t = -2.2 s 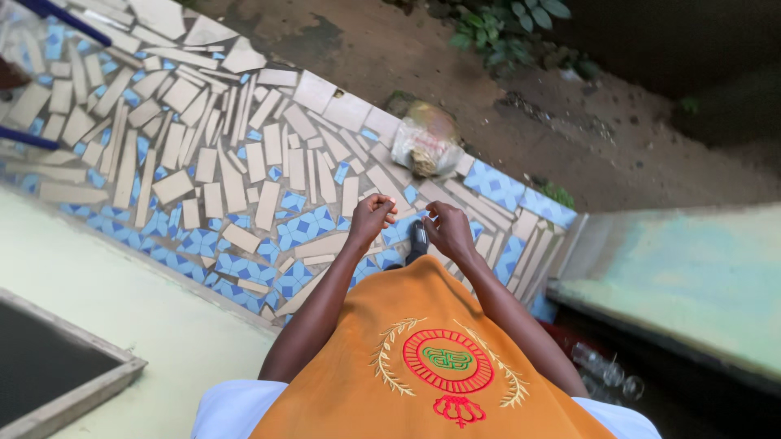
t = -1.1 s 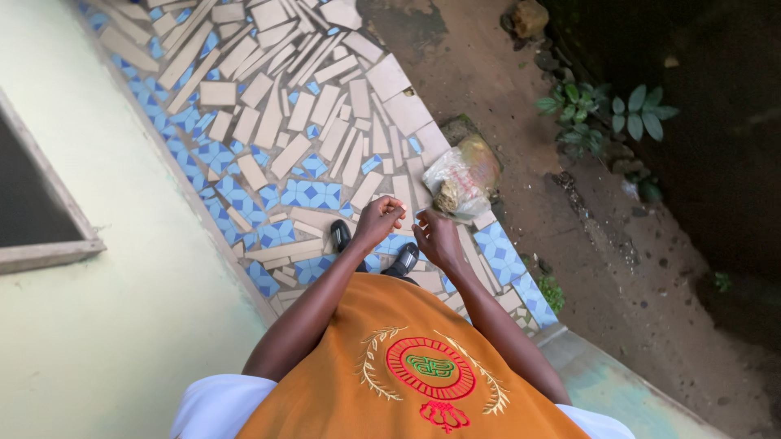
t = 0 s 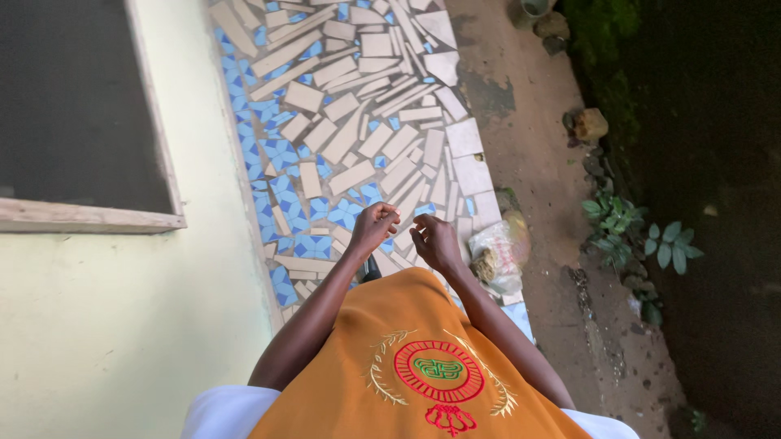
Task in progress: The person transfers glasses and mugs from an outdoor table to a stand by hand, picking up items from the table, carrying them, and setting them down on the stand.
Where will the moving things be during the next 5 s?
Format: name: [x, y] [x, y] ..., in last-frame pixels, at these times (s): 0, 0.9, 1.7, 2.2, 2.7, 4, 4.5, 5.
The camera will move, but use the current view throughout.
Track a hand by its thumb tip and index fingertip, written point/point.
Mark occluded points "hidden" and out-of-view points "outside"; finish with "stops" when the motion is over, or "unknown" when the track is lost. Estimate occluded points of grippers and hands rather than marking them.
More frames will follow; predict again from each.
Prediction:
left hand: [398, 212]/[397, 213] [333, 165]/[334, 169] [382, 94]/[381, 101] [374, 70]/[374, 80] [326, 28]/[329, 38] outside outside outside
right hand: [412, 230]/[416, 222] [358, 167]/[357, 159] [398, 103]/[396, 96] [387, 76]/[387, 69] [340, 36]/[339, 29] outside outside outside

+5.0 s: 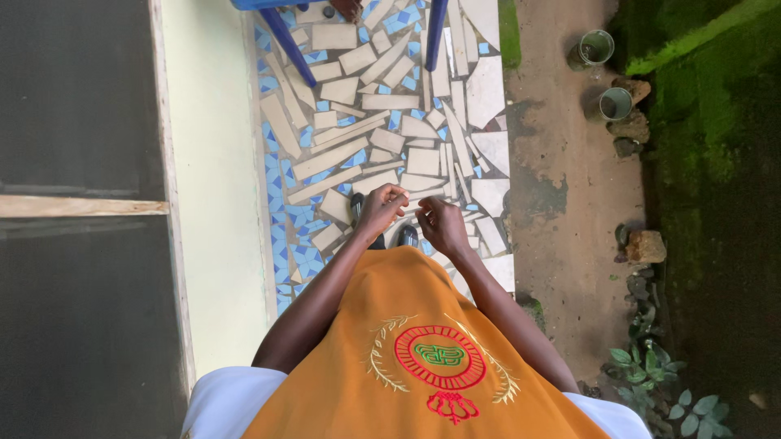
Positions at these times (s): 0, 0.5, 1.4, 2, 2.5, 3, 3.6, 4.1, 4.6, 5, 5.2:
left hand: [407, 195]/[405, 197] [407, 160]/[406, 161] [340, 108]/[345, 112] [333, 89]/[336, 92] [362, 39]/[364, 46] [397, 15]/[397, 26] [411, 1]/[410, 12] outside outside stops
right hand: [419, 214]/[421, 205] [418, 182]/[420, 173] [352, 113]/[353, 105] [343, 86]/[342, 81] [376, 41]/[374, 33] [410, 23]/[409, 16] [422, 9]/[422, 3] outside outside outside outside

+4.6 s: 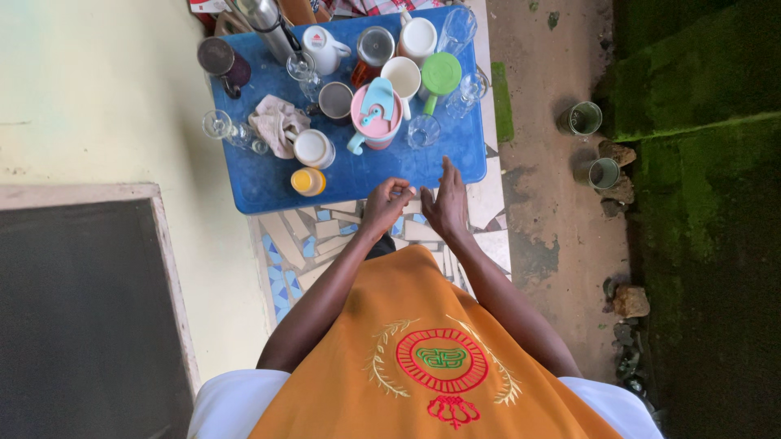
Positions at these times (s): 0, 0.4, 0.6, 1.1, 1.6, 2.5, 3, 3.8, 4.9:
clear drinking glass: [422, 132] [422, 132] [422, 132] [421, 138] [432, 156] [481, 281] [500, 352] [529, 364] [486, 428]
left hand: [413, 189]/[409, 186] [411, 183]/[401, 175] [407, 181]/[401, 174] [401, 181]/[395, 176] [407, 183]/[403, 181] [468, 298]/[492, 268] [485, 376]/[511, 349] [533, 392]/[543, 370] outside/[516, 438]
right hand: [424, 190]/[446, 156] [410, 158]/[449, 121] [408, 152]/[445, 114] [408, 146]/[437, 114] [420, 163]/[453, 138] [471, 292]/[522, 282] [490, 367]/[541, 378] [518, 369]/[556, 394] [486, 434]/outside

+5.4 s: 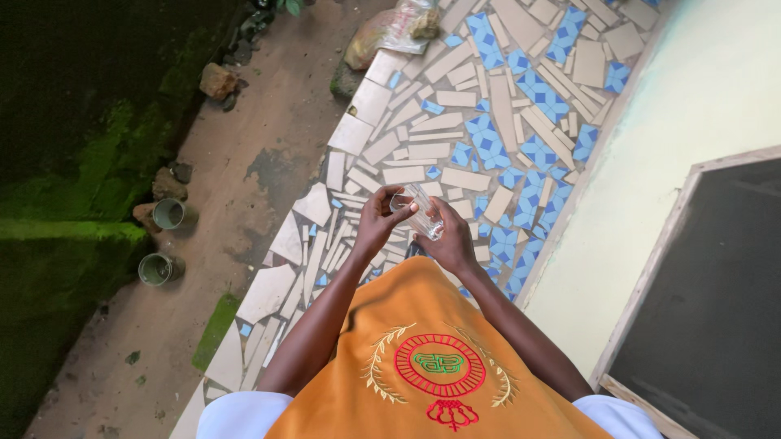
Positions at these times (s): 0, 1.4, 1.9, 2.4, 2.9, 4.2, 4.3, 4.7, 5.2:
clear drinking glass: [417, 212] [492, 139] [468, 105] [472, 85] [518, 50] [603, 16] [605, 1] outside outside
left hand: [414, 209]/[402, 190] [492, 128]/[486, 117] [467, 89]/[462, 85] [473, 70]/[464, 69] [521, 34]/[506, 33] outside outside outside outside
right hand: [415, 236]/[431, 197] [478, 161]/[511, 132] [455, 128]/[489, 99] [462, 110]/[493, 78] [509, 74]/[536, 41] [584, 39]/[619, 17] [586, 25]/[622, 3] outside outside

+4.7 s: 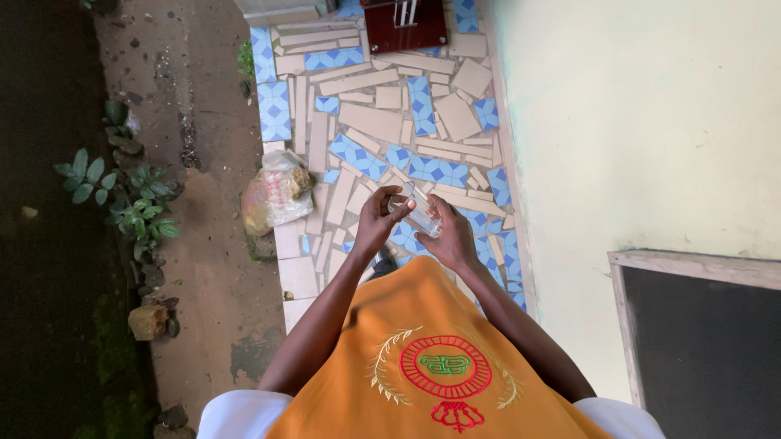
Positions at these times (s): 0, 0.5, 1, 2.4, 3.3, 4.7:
clear drinking glass: [415, 210] [394, 199] [413, 165] [477, 86] [422, 11] outside
left hand: [411, 205]/[400, 190] [389, 192]/[380, 181] [408, 155]/[395, 149] [479, 69]/[459, 73] outside/[404, 2] outside
right hand: [416, 236]/[431, 194] [398, 224]/[408, 182] [417, 190]/[425, 149] [474, 112]/[490, 74] [423, 36]/outside outside

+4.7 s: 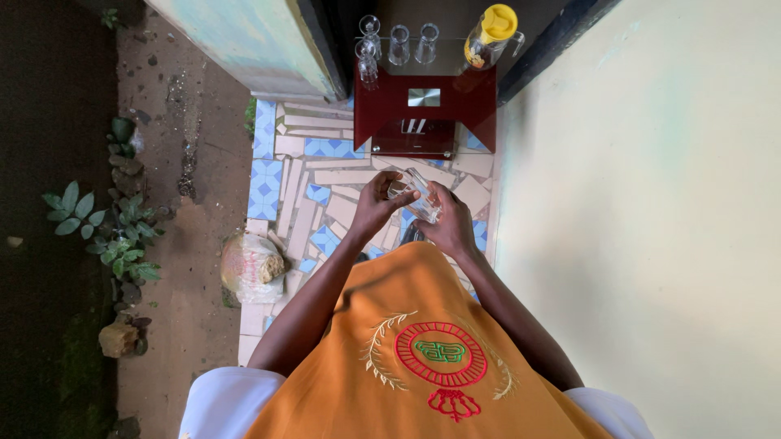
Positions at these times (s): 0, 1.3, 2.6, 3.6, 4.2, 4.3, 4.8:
clear drinking glass: [415, 195] [433, 134] [451, 65] [450, 53] [449, 55] [449, 54] [452, 47]
left hand: [417, 195]/[399, 175] [419, 119]/[410, 119] [420, 72]/[419, 95] [440, 74]/[436, 89] stops
right hand: [416, 222]/[431, 181] [426, 156]/[448, 122] [444, 73]/[467, 62] [447, 64]/[459, 42] stops

